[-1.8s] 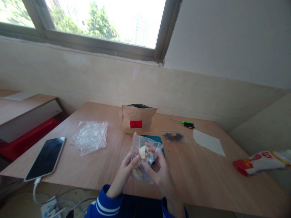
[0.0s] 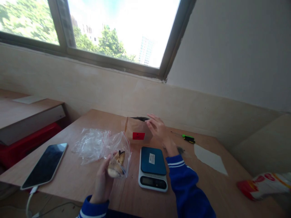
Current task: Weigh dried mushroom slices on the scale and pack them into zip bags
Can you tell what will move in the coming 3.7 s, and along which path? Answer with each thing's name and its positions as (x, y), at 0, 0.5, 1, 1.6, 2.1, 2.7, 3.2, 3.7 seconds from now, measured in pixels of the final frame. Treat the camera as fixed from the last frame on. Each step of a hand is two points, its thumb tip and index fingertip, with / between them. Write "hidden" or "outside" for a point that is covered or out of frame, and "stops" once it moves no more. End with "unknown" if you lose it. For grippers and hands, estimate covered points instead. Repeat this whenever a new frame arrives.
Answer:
clear plastic zip bag with red seal: (118, 156) (122, 159) (121, 158) (117, 159) (119, 160) (126, 170) (117, 168) (99, 160)
tan dried mushroom slice: (119, 159) (127, 162) (135, 155) (146, 116) hidden hidden hidden hidden
cream dried mushroom slice: (114, 172) (119, 175) (117, 172) (112, 173) (114, 174) (121, 178) (135, 174) (147, 115)
left hand: (111, 156)/(116, 153) (115, 157)/(119, 153) (116, 155)/(119, 154) (111, 156)/(116, 155) (106, 158)/(116, 156) (108, 160)/(117, 157) (109, 158)/(112, 162) (83, 157)/(95, 159)
right hand: (148, 123)/(145, 124) (132, 159)/(124, 156) (138, 156)/(137, 149) (148, 118)/(147, 113) (141, 135)/(138, 136) (115, 192)/(109, 178) (136, 185)/(128, 170) (146, 118)/(147, 114)

